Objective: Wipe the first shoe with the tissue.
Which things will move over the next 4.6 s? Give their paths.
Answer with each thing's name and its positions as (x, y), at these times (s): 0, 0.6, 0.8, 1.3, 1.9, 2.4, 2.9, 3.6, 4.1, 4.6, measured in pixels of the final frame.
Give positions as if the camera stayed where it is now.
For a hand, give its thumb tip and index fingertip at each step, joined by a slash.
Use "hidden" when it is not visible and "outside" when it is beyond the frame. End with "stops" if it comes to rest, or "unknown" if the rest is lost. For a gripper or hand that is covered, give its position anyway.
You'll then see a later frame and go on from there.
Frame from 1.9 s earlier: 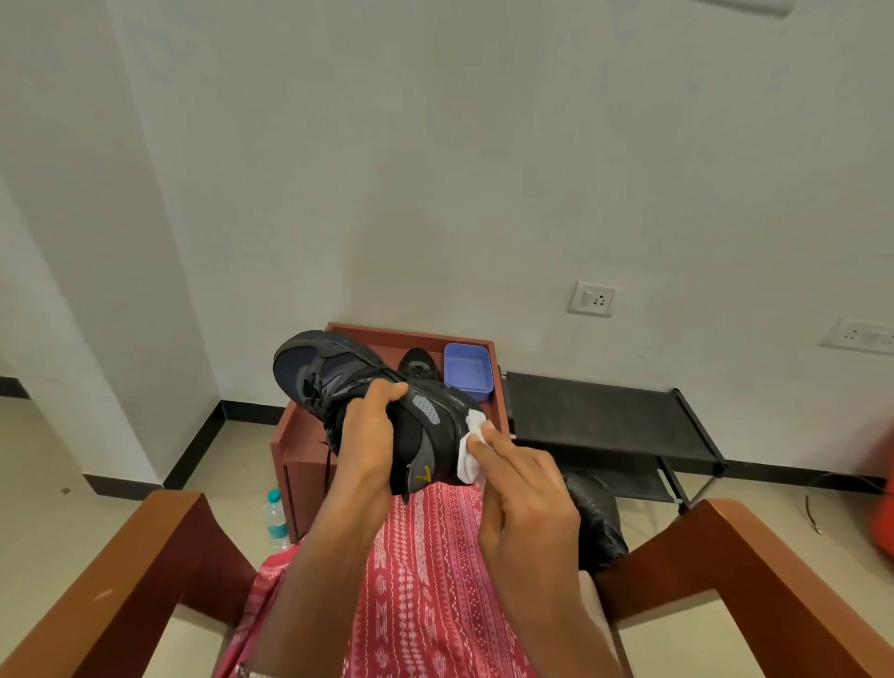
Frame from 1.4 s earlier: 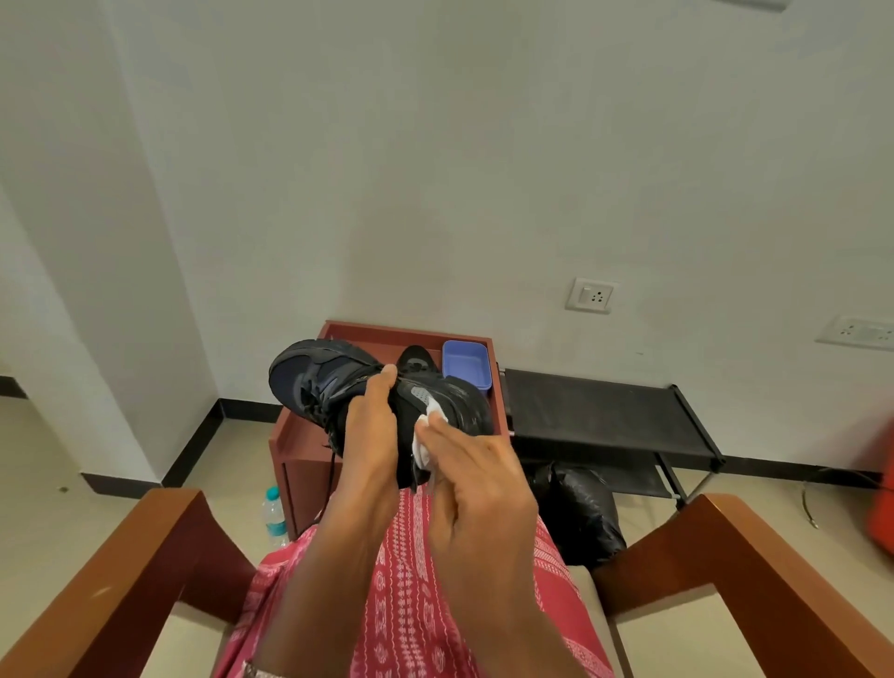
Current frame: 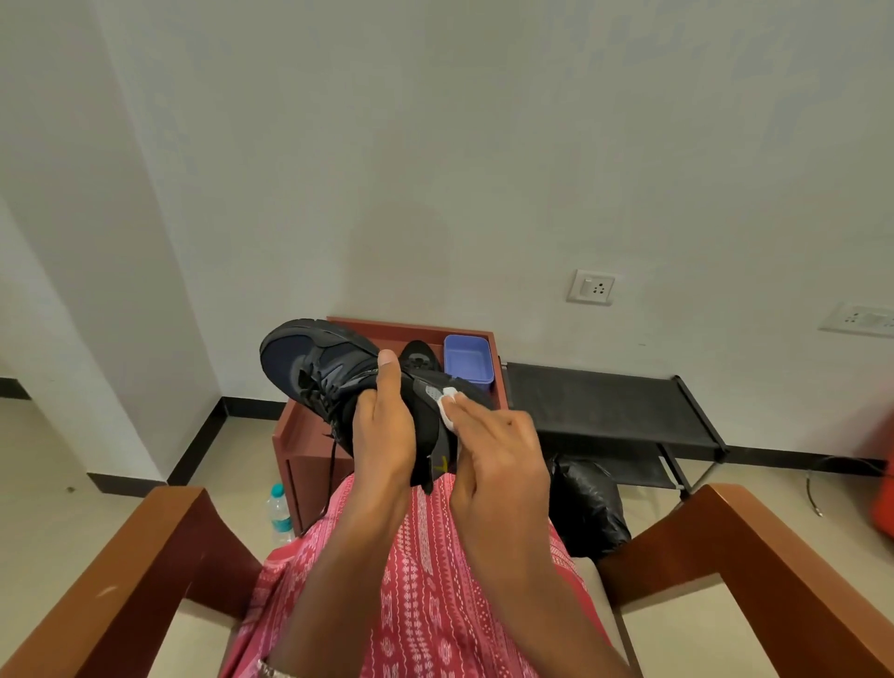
white tissue: (447, 407) (456, 409) (479, 404) (478, 425) (462, 411) (445, 433) (443, 438) (430, 415) (424, 419) (427, 435)
left hand: (386, 352)/(413, 379) (391, 346)/(413, 373) (401, 349)/(417, 376) (392, 347)/(411, 381) (392, 349)/(409, 387) (392, 348)/(411, 377) (401, 354)/(415, 382) (384, 343)/(428, 393) (373, 343)/(418, 389) (385, 342)/(416, 388)
right hand: (460, 454)/(455, 404) (475, 447)/(465, 405) (501, 422)/(487, 394) (481, 454)/(479, 418) (475, 442)/(464, 405) (462, 464)/(450, 419) (464, 476)/(445, 423) (452, 440)/(433, 402) (444, 440)/(422, 407) (450, 471)/(429, 426)

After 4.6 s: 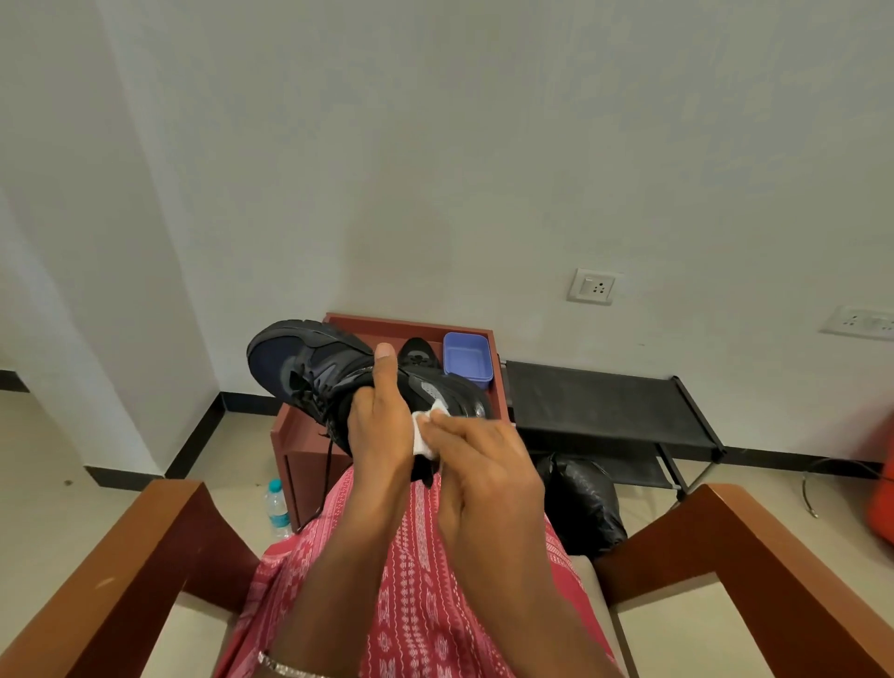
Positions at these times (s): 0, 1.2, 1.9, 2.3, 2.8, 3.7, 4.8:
black sneaker: (358, 377) (365, 374) (348, 383) (355, 379) (347, 385) (384, 402) (429, 398)
white tissue: (426, 431) (469, 395) (451, 405) (429, 401) (433, 399) (456, 412) (454, 383)
left hand: (385, 337)/(415, 385) (426, 358)/(423, 384) (392, 351)/(401, 377) (376, 339)/(417, 378) (395, 350)/(412, 383) (387, 363)/(404, 374) (404, 343)/(437, 363)
right hand: (448, 467)/(429, 422) (490, 420)/(476, 388) (470, 431)/(457, 392) (450, 414)/(429, 379) (459, 406)/(438, 379) (476, 406)/(467, 386) (473, 404)/(466, 379)

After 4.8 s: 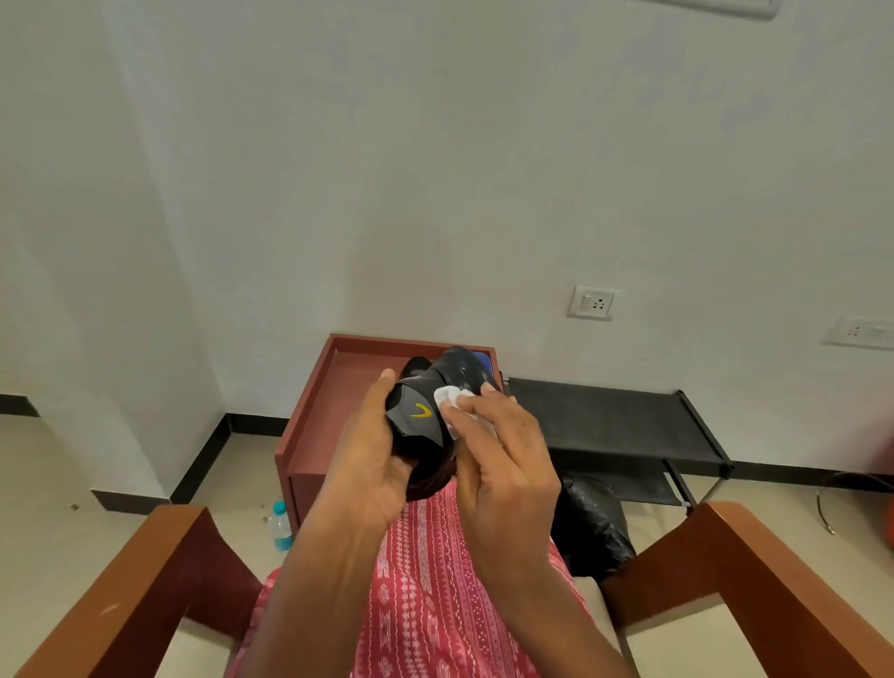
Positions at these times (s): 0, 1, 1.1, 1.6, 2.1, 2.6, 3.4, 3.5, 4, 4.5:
black sneaker: (426, 419) (450, 362) (442, 356) (444, 366) (440, 363) (451, 408) (454, 419) stops
white tissue: (450, 404) (436, 379) (425, 383) (433, 404) (434, 395) (461, 362) (480, 368) (492, 391) (480, 340) (496, 404)
left hand: (401, 366)/(434, 384) (427, 362)/(479, 363) (406, 353)/(479, 373) (347, 338)/(458, 350) (338, 332)/(455, 338) (362, 335)/(466, 340) (333, 325)/(448, 326) (333, 325)/(447, 327) (376, 330)/(469, 335) (335, 327)/(437, 325)
right hand: (469, 425)/(461, 401) (462, 388)/(437, 353) (445, 390)/(428, 359) (445, 408)/(444, 387) (452, 400)/(450, 382) (479, 352)/(470, 339) (504, 375)/(498, 358) (514, 394)/(508, 383) (515, 342)/(485, 323) (510, 419)/(512, 396)

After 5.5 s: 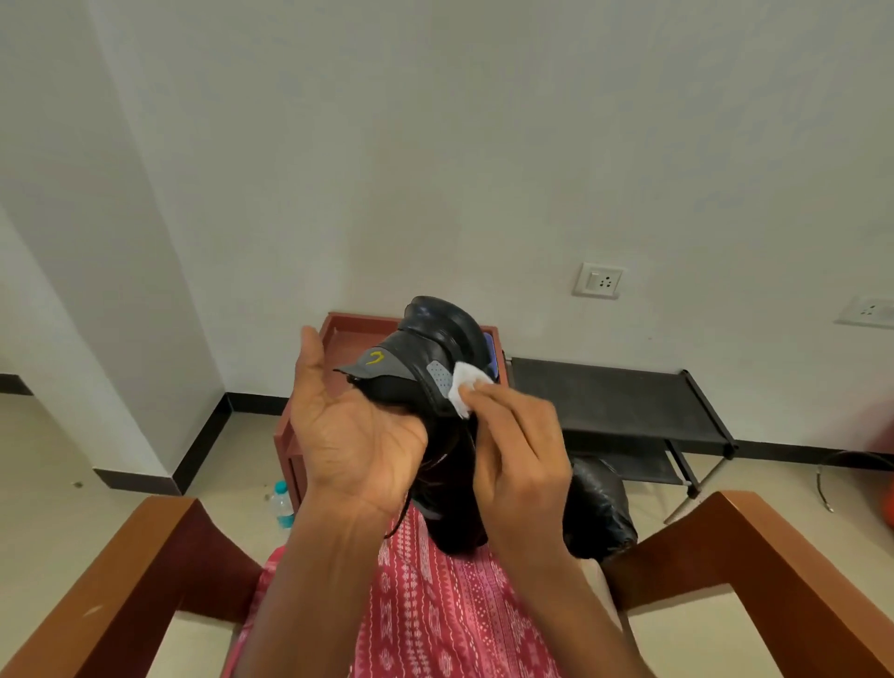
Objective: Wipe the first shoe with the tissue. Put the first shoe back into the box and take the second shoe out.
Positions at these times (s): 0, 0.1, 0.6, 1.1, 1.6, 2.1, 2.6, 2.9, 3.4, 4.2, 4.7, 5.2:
black sneaker: (440, 414) (437, 415) (430, 328) (427, 328) (415, 329) (416, 331) (397, 291) (391, 329) (365, 377) (353, 384) stops
black sneaker: hidden hidden hidden (423, 398) (423, 398) (423, 398) (423, 398) (423, 398) (423, 398) (424, 386) (424, 388) (418, 348)
white tissue: (467, 386) (469, 407) (427, 334) (436, 333) (436, 295) (435, 269) (485, 347) (503, 383) (472, 394) (473, 390) (471, 382) (464, 349)
left hand: (323, 333)/(410, 331) (319, 335)/(403, 331) (330, 300)/(414, 305) (310, 265)/(384, 265) (311, 261)/(388, 262) (329, 251)/(399, 263) (381, 193)/(410, 226) (414, 312)/(410, 306) (357, 402)/(370, 389) (421, 350)/(433, 373) (425, 359)/(435, 372) (407, 343)/(416, 347)
right hand: (488, 415)/(481, 391) (485, 435)/(479, 409) (442, 350)/(433, 337) (443, 355)/(438, 337) (452, 313)/(450, 292) (456, 274)/(450, 264) (496, 357)/(489, 340) (507, 387)/(508, 375) (476, 397)/(475, 387) (480, 394)/(478, 385) (478, 387)/(475, 376) (462, 349)/(472, 349)

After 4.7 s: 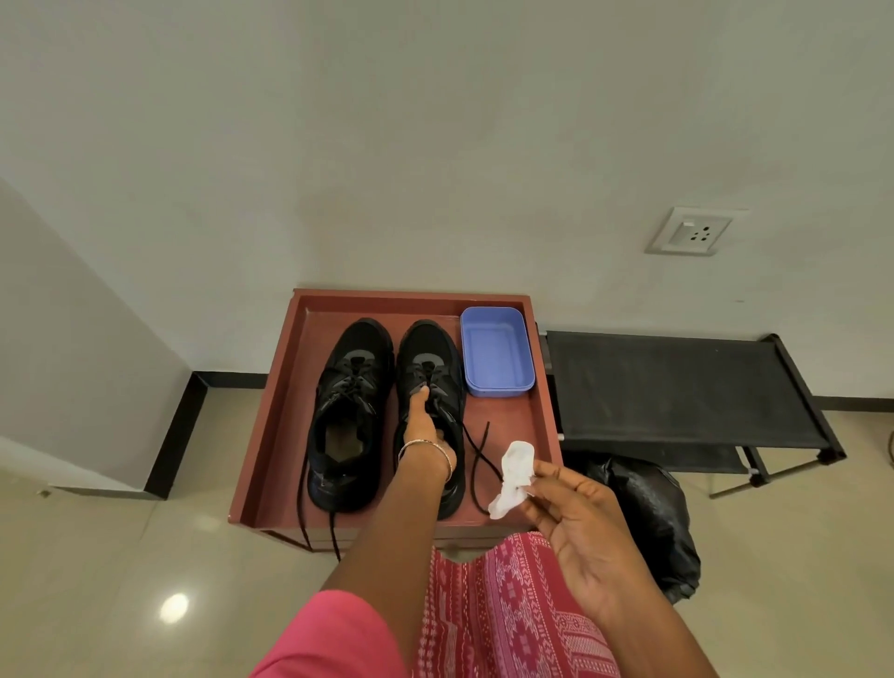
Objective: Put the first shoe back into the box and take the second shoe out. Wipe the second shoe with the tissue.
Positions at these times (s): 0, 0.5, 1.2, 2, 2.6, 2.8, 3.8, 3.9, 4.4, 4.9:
black sneaker: (434, 405) (424, 392) (459, 412) (497, 473) (470, 457) (450, 417) (403, 449) (386, 451) (379, 442) (369, 484)
white tissue: (513, 478) (508, 476) outside outside outside outside outside outside outside outside
left hand: (434, 383)/(450, 395) (406, 430)/(421, 413) (328, 548)/(435, 477) outside (355, 677)/outside (309, 618)/(440, 478) (273, 557)/(386, 484) (269, 555)/(388, 481) (266, 542)/(363, 454) (268, 563)/(388, 522)
right hand: (524, 488)/(519, 467) (508, 496)/(521, 460) outside outside outside outside outside outside outside outside

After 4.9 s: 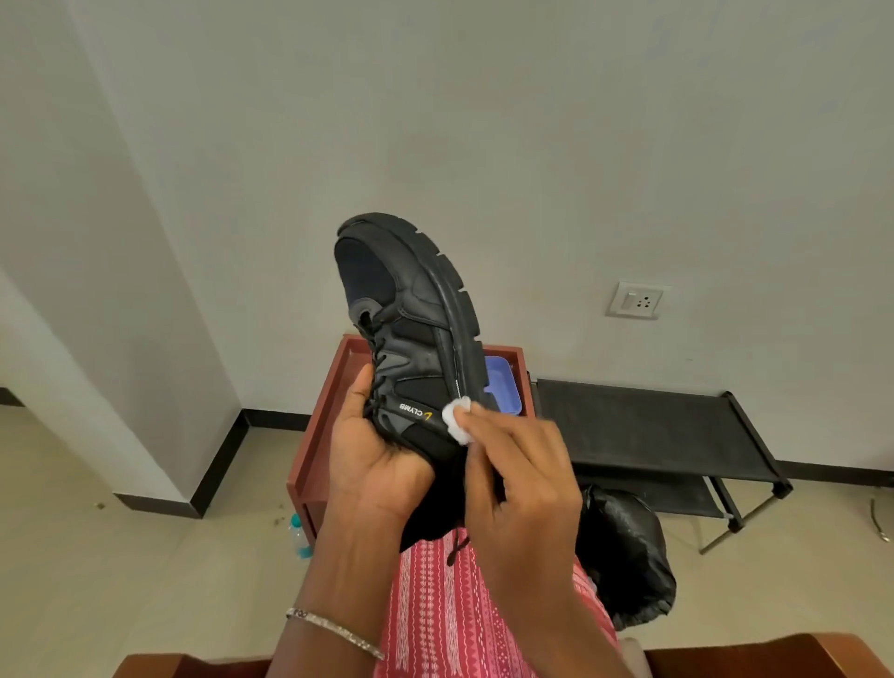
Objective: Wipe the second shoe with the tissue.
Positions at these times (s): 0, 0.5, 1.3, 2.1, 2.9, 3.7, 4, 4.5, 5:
black sneaker: (416, 366) (437, 357) (423, 354) (431, 369) (424, 375) (427, 375) (433, 371) (451, 385) (455, 386)
white tissue: (458, 418) (474, 339) (430, 438) (464, 400) (478, 421) (495, 450) (495, 363) (515, 364) (514, 362)
left hand: (384, 355)/(431, 344) (402, 349)/(445, 333) (379, 349)/(430, 335) (395, 358)/(461, 354) (401, 358)/(445, 349) (397, 361)/(436, 347) (399, 358)/(446, 346) (413, 366)/(460, 356) (418, 368)/(462, 359)
right hand: (482, 434)/(470, 406) (498, 359)/(484, 326) (453, 451)/(441, 423) (489, 425)/(480, 386) (502, 442)/(483, 416) (498, 452)/(484, 439) (508, 370)/(497, 354) (524, 368)/(517, 352) (521, 371)/(517, 356)

